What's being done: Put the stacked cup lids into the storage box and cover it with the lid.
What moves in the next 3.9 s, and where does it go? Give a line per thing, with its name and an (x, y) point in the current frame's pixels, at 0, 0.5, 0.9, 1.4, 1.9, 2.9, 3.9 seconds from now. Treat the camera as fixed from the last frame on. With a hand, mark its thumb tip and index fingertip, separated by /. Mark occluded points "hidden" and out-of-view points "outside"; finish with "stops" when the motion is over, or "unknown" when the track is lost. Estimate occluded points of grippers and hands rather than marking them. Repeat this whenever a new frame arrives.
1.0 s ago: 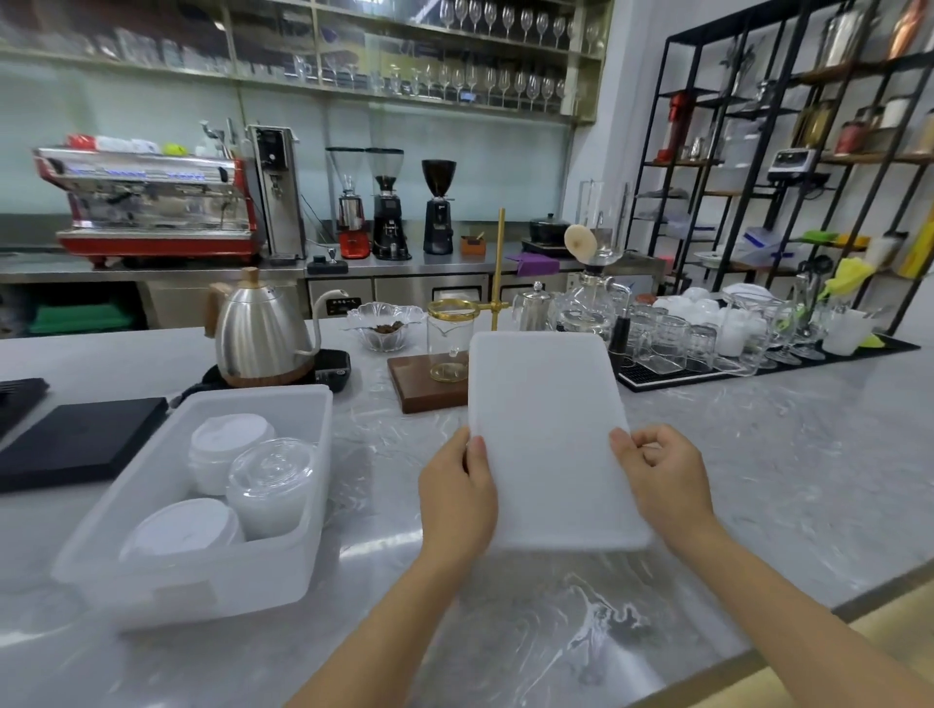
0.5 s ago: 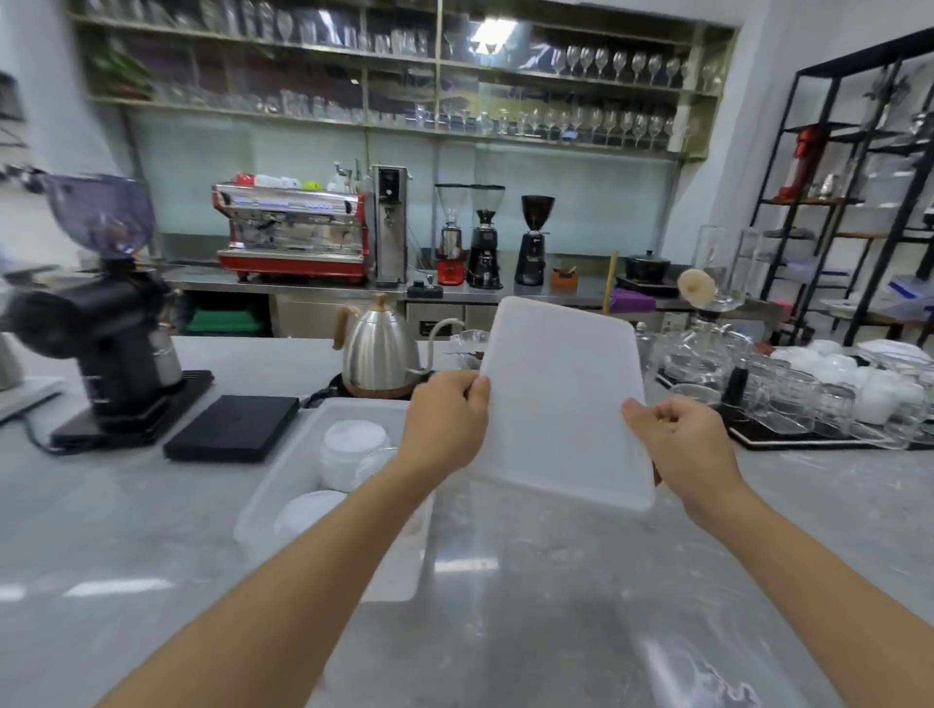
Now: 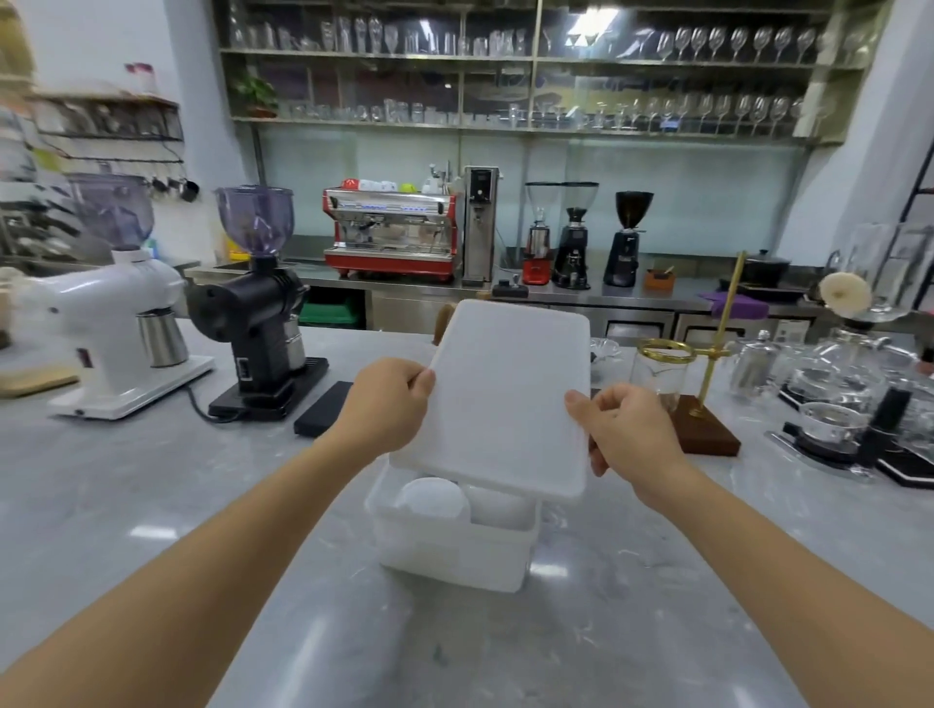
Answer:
white rectangular storage box lid: (504, 397) (465, 431) (466, 437) (463, 454) (496, 464) (498, 475) (492, 476)
translucent plastic storage box: (458, 518) (458, 518) (458, 518) (458, 518) (495, 552) stops
left hand: (422, 371)/(405, 402) (386, 411)/(368, 437) (394, 422)/(371, 441) (397, 437)/(388, 462) (417, 455)/(426, 445) (478, 419)/(457, 389) (460, 423)/(467, 436)
right hand: (568, 392)/(588, 418) (524, 420)/(549, 443) (523, 430)/(551, 449) (522, 451)/(552, 475) (557, 449)/(539, 441) (490, 425)/(506, 393) (536, 439)/(529, 441)

